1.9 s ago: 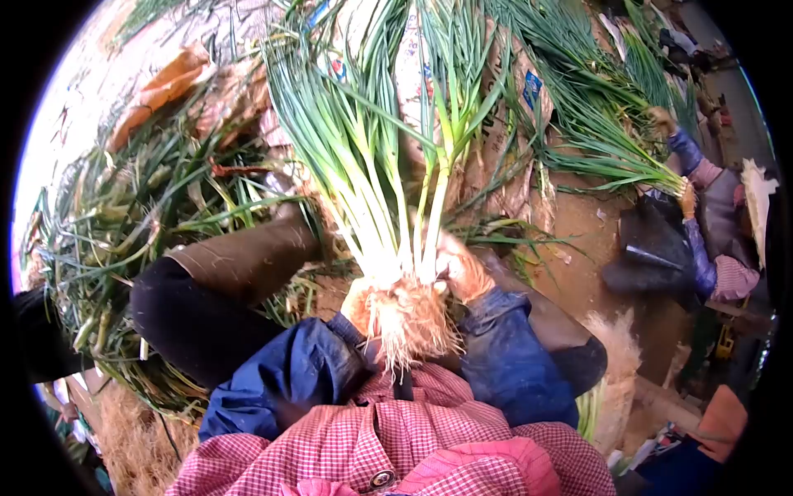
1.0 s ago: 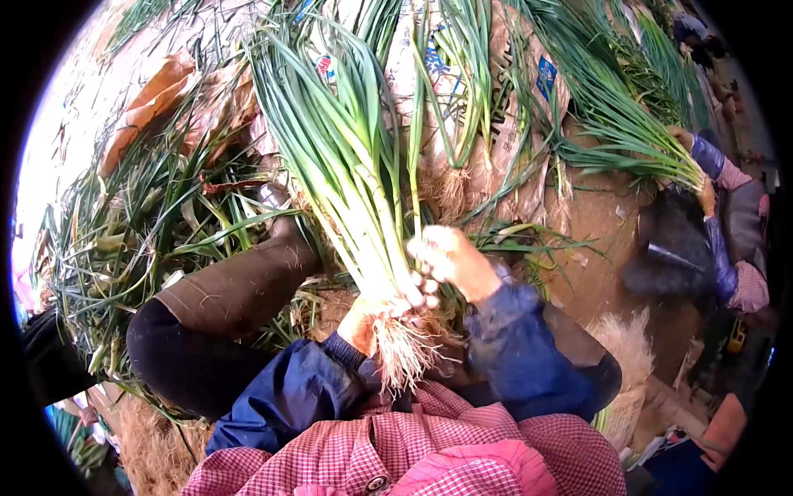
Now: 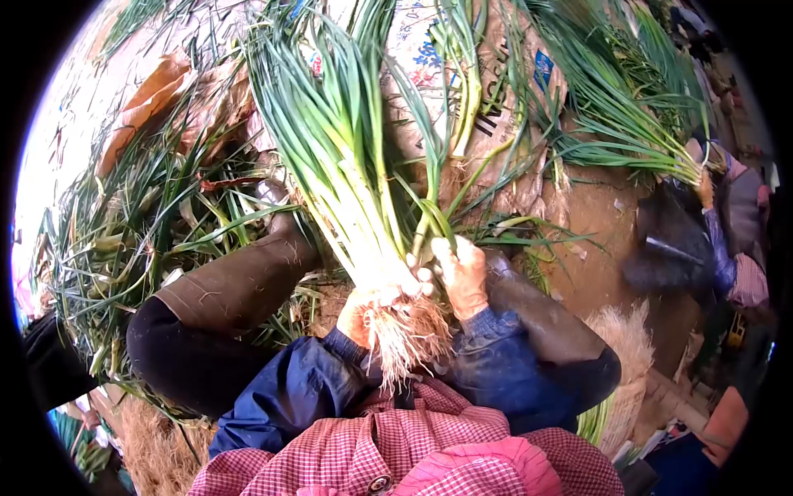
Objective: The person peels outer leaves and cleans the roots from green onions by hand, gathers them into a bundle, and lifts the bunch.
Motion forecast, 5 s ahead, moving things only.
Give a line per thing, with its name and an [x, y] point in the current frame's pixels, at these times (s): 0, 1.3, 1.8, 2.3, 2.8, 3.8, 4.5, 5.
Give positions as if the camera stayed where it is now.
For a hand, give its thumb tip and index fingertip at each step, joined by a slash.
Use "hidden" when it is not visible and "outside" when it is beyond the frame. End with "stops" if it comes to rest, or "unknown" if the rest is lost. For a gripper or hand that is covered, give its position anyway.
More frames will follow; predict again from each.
large bunch of green onions: [347, 186] [346, 198] [352, 177] [349, 192] [346, 206] [333, 212] [346, 226] [344, 208]
few loose green onions: [468, 87] [468, 87] [473, 82] [442, 154] [458, 161] [394, 188] [417, 229] [519, 190]
left hand: [389, 295]/[410, 268] [377, 306]/[399, 289] [397, 303]/[421, 266] [390, 299]/[410, 266] [365, 320]/[402, 283] [343, 316]/[386, 276] [364, 329]/[406, 291] [363, 327]/[408, 292]
right hand: [439, 248]/[434, 254] [422, 274]/[417, 265] [467, 135]/[474, 140] [445, 232]/[442, 239] [462, 158]/[440, 163] [458, 321]/[467, 314] [484, 322]/[473, 289] [434, 283]/[427, 288]

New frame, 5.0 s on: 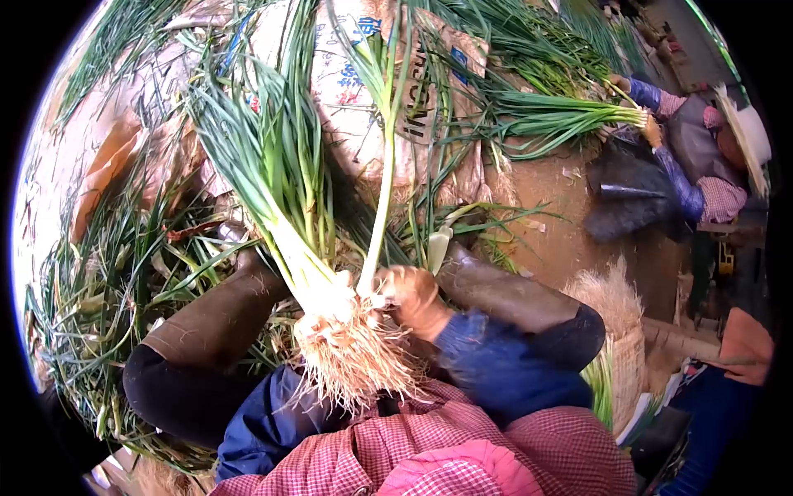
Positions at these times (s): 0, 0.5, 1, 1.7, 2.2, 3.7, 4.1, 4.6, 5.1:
large bunch of green onions: [291, 223] [300, 234] [298, 230] [332, 248] [341, 288] [230, 365] [218, 372] outside [670, 288]
few loose green onions: [388, 143] [339, 188] [340, 169] hidden hidden hidden hidden hidden hidden
left hand: [324, 320]/[359, 283] [338, 324]/[365, 285] [334, 324]/[365, 297] [399, 341]/[402, 309] [329, 418]/[367, 365] outside/[271, 462] outside unknown
right hand: [391, 278]/[386, 284] [398, 299]/[387, 296] [382, 272]/[382, 261] [376, 317]/[348, 312] [582, 335]/[564, 337] [408, 388]/[378, 382] [350, 326]/[340, 309] [403, 463]/[557, 152] [740, 263]/[751, 244]

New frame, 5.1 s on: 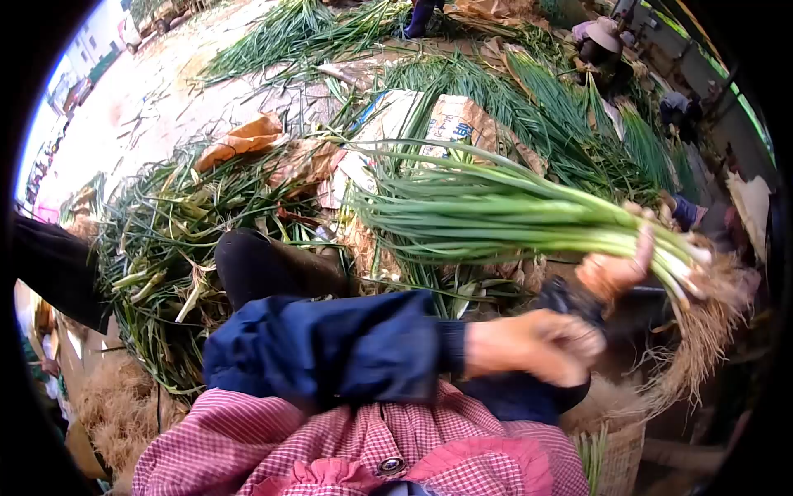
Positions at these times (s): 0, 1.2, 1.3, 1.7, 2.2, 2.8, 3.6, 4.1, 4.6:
large bunch of green onions: [564, 221] [720, 377] [725, 432] hidden [562, 490] outside stops
left hand: [576, 368]/[589, 350] [373, 211]/[372, 212] [399, 207]/[398, 208] [490, 215]/[484, 215] [455, 230]/[451, 229] [484, 249]/[485, 247] [470, 240]/[472, 241] [477, 244]/[479, 245] [468, 262]/[467, 261]

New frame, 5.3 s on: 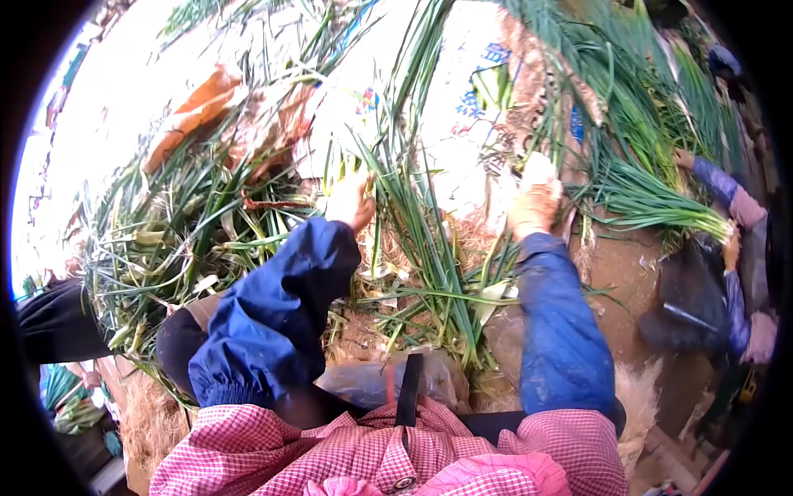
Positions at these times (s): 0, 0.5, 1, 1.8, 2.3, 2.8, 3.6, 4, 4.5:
small bunch of green onions: [409, 81] [377, 125] [376, 167] [362, 177] [359, 168] [305, 154] [376, 230] [357, 240] [369, 225]
left hand: [369, 193]/[374, 177] [366, 225]/[367, 215] [370, 259]/[376, 249] [353, 292]/[360, 281] [339, 290]/[345, 279] [318, 248]/[330, 245] [385, 331]/[397, 329] [369, 323]/[374, 332] [368, 329]/[369, 337]
right hand: [507, 184]/[527, 164] [385, 256]/[387, 260] [382, 219]/[380, 220] [391, 284]/[380, 290] [374, 247]/[373, 236] [386, 155]/[392, 150] [400, 276]/[397, 274] [452, 322]/[445, 324] [399, 260]/[394, 262]

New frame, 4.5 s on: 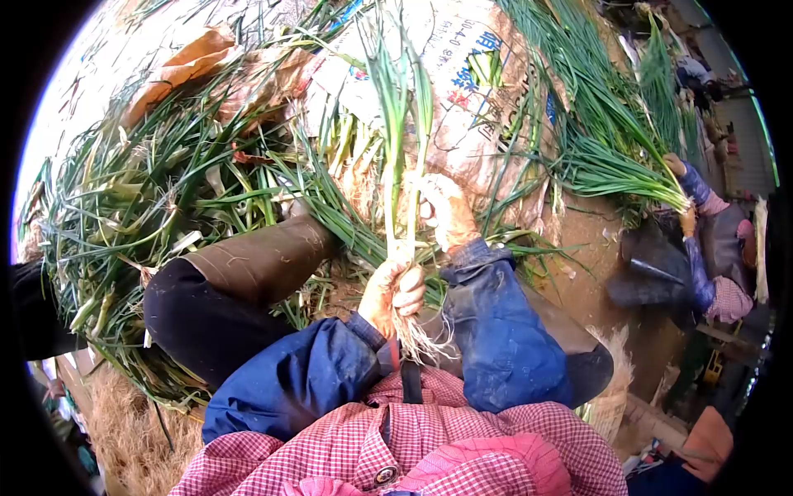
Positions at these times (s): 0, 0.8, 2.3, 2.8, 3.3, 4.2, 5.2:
small bunch of green onions: [403, 155] [409, 150] [407, 157] [404, 163] [412, 153] [390, 138] [168, 302]
left hand: [401, 256]/[402, 265] [410, 260]/[411, 253] [420, 286]/[412, 261] [407, 264]/[414, 259] [425, 258]/[426, 265] [391, 226]/[401, 228] outside
right hand: [426, 192]/[417, 197] [409, 189]/[420, 189] [426, 259]/[420, 254] [419, 258]/[417, 253] [417, 245]/[413, 252] [417, 250]/[398, 230] [520, 211]/[521, 192]

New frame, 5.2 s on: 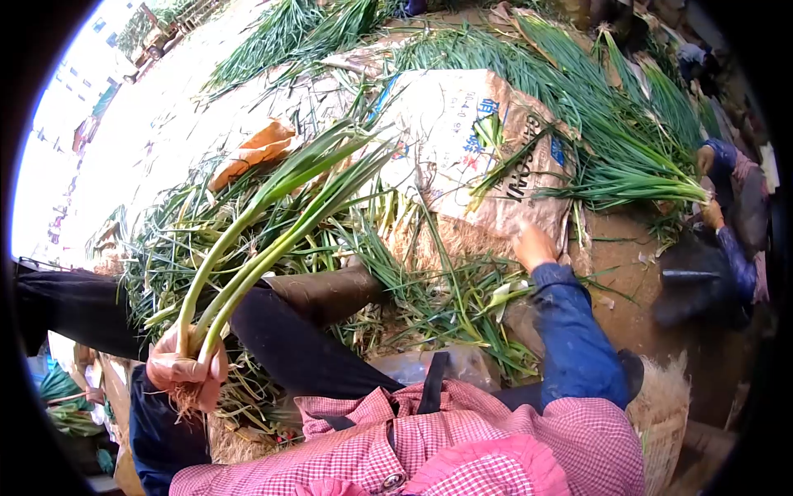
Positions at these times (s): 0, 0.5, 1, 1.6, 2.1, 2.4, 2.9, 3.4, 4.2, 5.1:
small bunch of green onions: [266, 229] [294, 162] [730, 415] hidden hidden hidden hidden hidden hidden hidden
printed woven sack: [461, 149] [461, 149] [461, 149] [461, 149] [461, 149] [461, 149] [466, 164] [481, 129] [300, 142] [300, 142]
left hand: [196, 372]/[215, 368] [69, 262]/[180, 168] [475, 219]/[485, 213] [437, 255]/[437, 250] [431, 246]/[433, 236] [432, 232]/[429, 227] [487, 229]/[503, 203] [465, 129]/[455, 132] [309, 197]/[311, 194] [463, 189]/[460, 191]
right hand: [517, 235]/[517, 221] [296, 175]/[283, 161] unknown

